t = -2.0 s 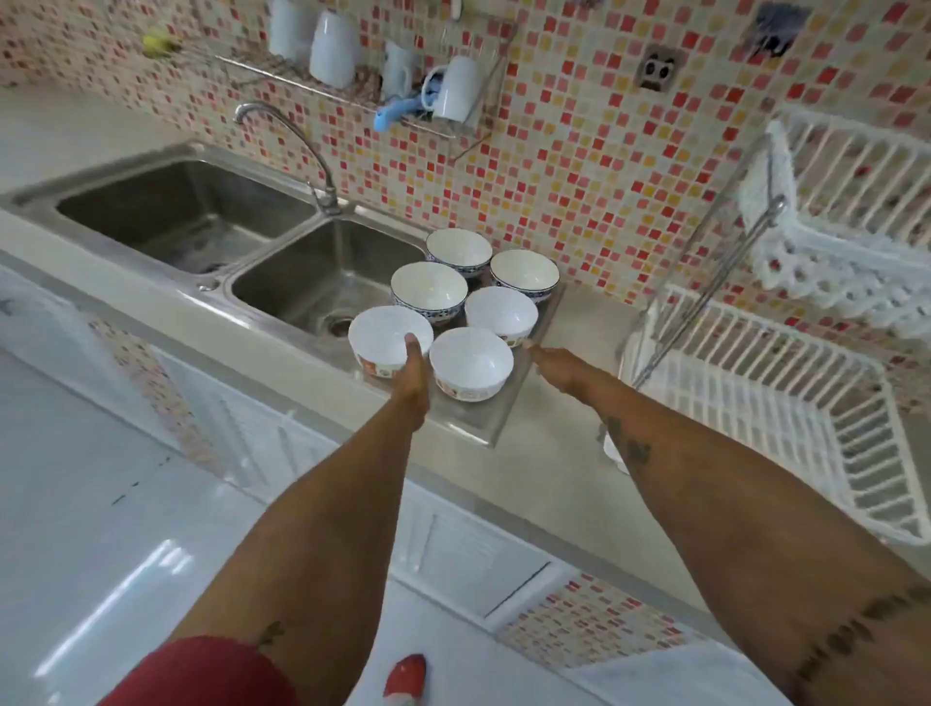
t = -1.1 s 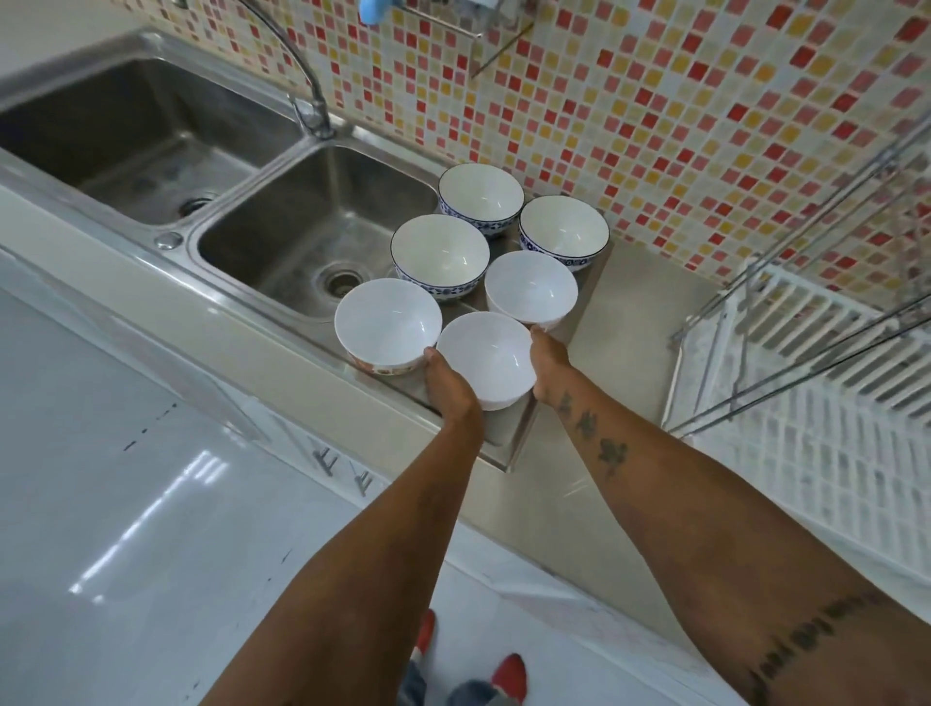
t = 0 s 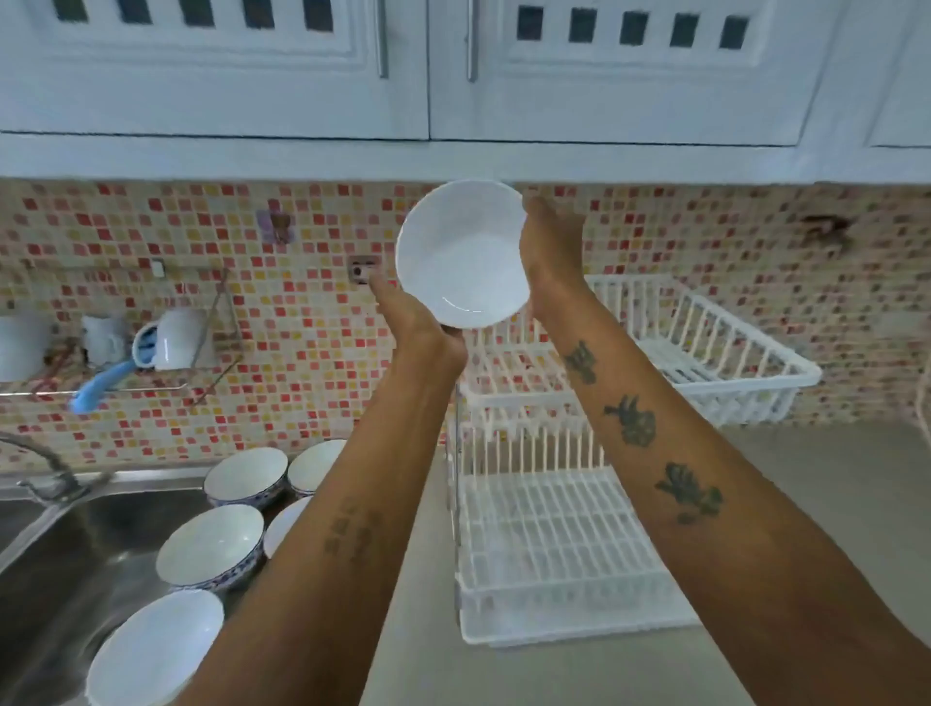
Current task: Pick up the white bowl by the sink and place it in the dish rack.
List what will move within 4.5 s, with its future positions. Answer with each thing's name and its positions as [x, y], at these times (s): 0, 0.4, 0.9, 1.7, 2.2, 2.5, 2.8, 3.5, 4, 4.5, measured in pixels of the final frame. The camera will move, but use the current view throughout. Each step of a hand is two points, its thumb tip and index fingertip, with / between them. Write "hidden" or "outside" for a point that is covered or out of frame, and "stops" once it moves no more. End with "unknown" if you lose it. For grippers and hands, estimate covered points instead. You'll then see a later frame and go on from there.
white bowl with cartoon print: [464, 253] [646, 264] [662, 313] [652, 362] [642, 360] stops
white bowl with cartoon print: [154, 651] [154, 651] [154, 651] [154, 651] [154, 651] [154, 651] [154, 651] [165, 642] [159, 638] [226, 383]
left hand: [381, 269]/[425, 248] [635, 234]/[654, 258] [704, 325]/[650, 301] [673, 384]/[657, 341] [581, 299]/[568, 280] [261, 353]/[259, 366] [41, 573]/[46, 602] [90, 647]/[125, 637] [73, 656]/[106, 647] [137, 373]/[154, 365]
right hand: [526, 206]/[512, 221] [727, 242]/[705, 238] [711, 271]/[694, 301] [696, 328]/[687, 342] [572, 262]/[567, 281] [302, 333]/[305, 362] [189, 526]/[187, 542] [212, 609]/[219, 606] [208, 596]/[203, 593] [287, 346]/[280, 358]

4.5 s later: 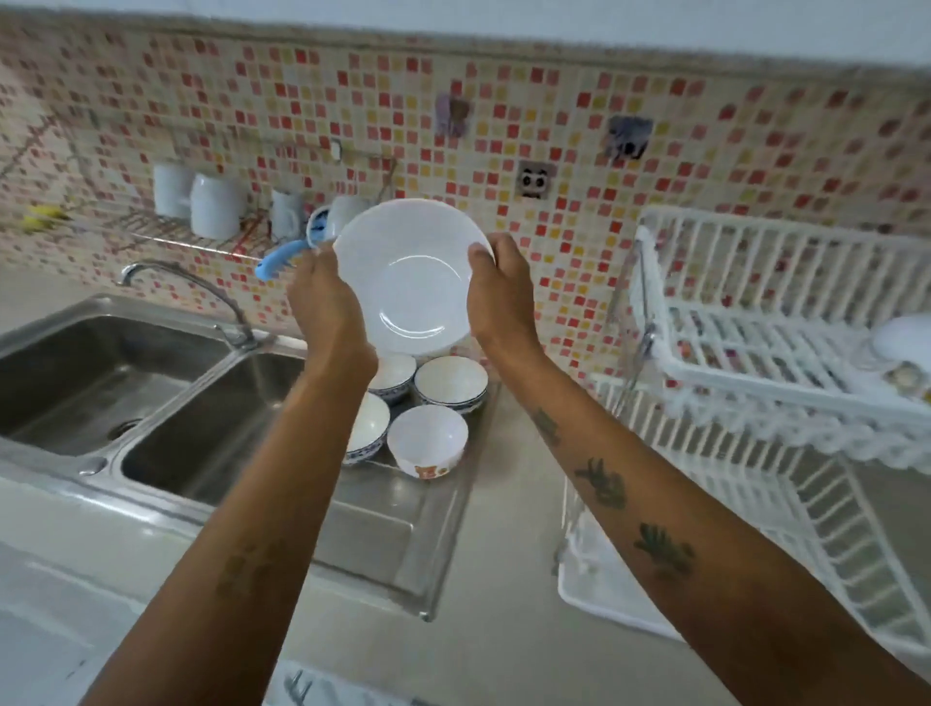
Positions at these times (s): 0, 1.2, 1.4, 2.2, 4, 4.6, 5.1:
white bowl with cartoon print: [413, 277] outside outside outside hidden hidden outside
white bowl with cartoon print: [428, 441] [428, 441] [428, 441] [428, 441] [436, 433] [443, 406] [622, 372]
left hand: [331, 246]/[346, 240] outside outside outside [402, 431]/[409, 437] [404, 400]/[415, 401] unknown
right hand: [477, 248]/[468, 261] outside outside outside [468, 415]/[457, 419] [485, 389]/[471, 390] unknown

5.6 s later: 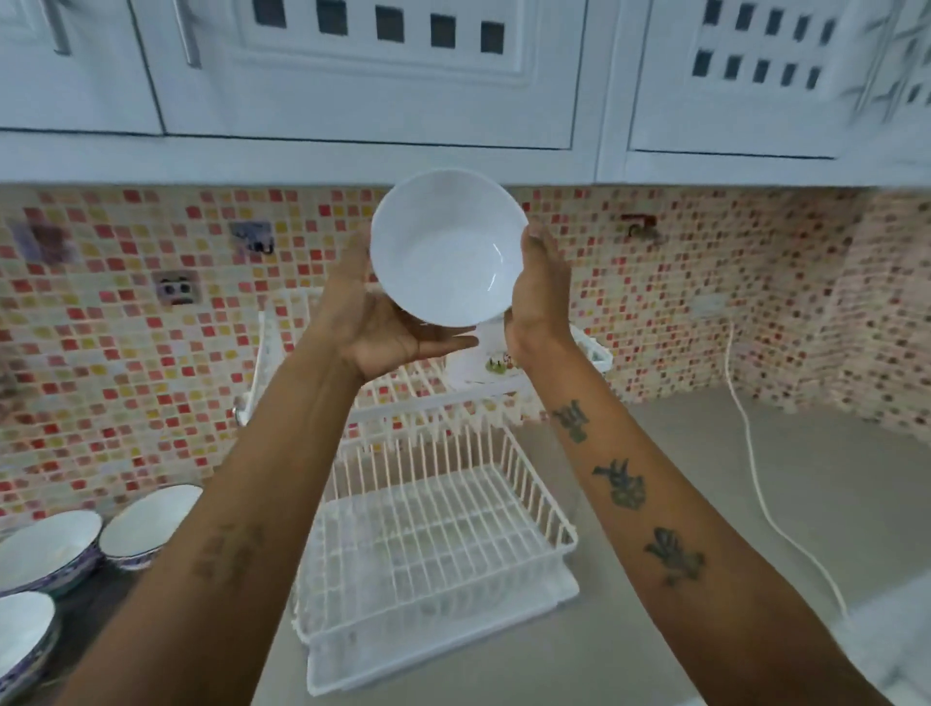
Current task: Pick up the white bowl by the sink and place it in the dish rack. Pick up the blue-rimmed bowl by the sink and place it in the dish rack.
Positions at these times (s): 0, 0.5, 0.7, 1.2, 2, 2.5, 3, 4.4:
white bowl with cartoon print: [449, 247] [508, 257] [507, 309] [508, 338] [503, 331] stops
blue-rimmed patterned bowl: [20, 639] [20, 639] [20, 639] [20, 639] [20, 639] [20, 639] [20, 639] [6, 662]
left hand: [428, 229]/[449, 270] [519, 283]/[474, 243] [515, 344]/[491, 283] [512, 370]/[491, 311] [345, 255]/[297, 217] outside outside outside
right hand: [519, 237]/[492, 229] [552, 214]/[519, 256] [517, 257]/[511, 299] [513, 296]/[523, 315] [356, 208]/[344, 197] outside [4, 515]/[22, 529] [21, 603]/[32, 615]

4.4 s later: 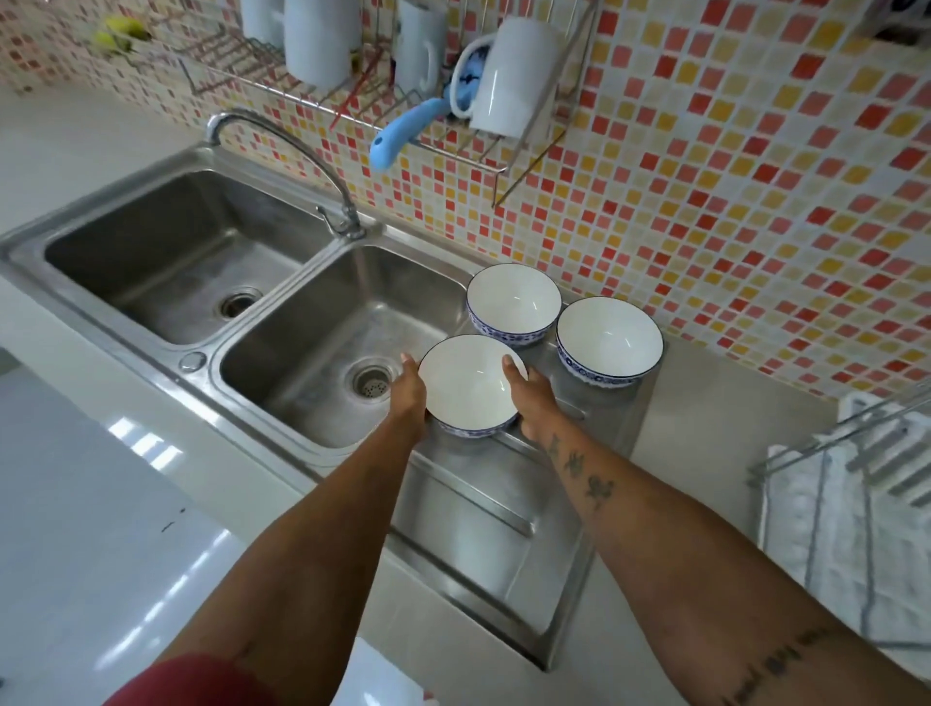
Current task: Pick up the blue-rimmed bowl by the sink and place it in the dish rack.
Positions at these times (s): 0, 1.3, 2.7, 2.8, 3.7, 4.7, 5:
blue-rimmed patterned bowl: [470, 384] hidden outside stops
blue-rimmed patterned bowl: [610, 342] [610, 342] [610, 342] [610, 342] [610, 342] [617, 344] [641, 322]

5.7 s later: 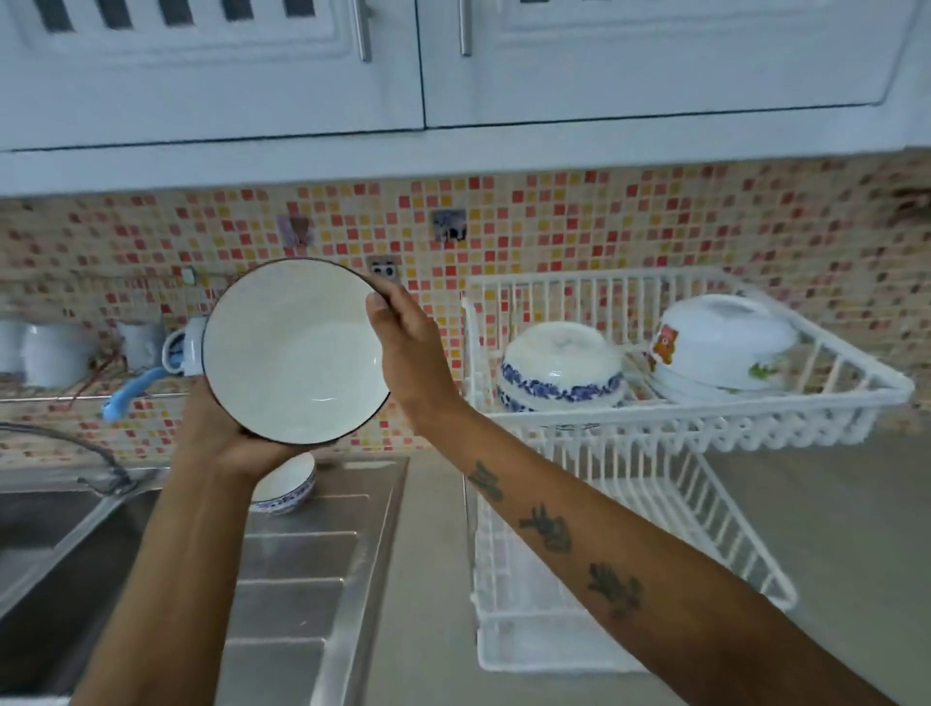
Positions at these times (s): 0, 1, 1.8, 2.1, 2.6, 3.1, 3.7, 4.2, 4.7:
blue-rimmed patterned bowl: [297, 351] [597, 305] [592, 354] [587, 357] [590, 359] [591, 370] stops
blue-rimmed patterned bowl: [282, 483] [282, 483] [282, 483] [282, 483] [282, 483] [282, 483] [282, 483] [278, 478] [282, 461]
left hand: [261, 323]/[301, 313] [627, 307]/[575, 272] [605, 352]/[563, 315] [613, 369]/[542, 299] [616, 385]/[557, 312] [408, 276]/[418, 289] [168, 440]/[209, 466] [221, 466]/[254, 478] [215, 458]/[255, 456]
right hand: [374, 300]/[357, 280] [626, 253]/[585, 280] [595, 310]/[577, 333] [596, 322]/[587, 345] [600, 335]/[585, 344] [411, 247]/[407, 227] [232, 410]/[258, 418] [301, 443]/[304, 458] [307, 427]/[308, 440]

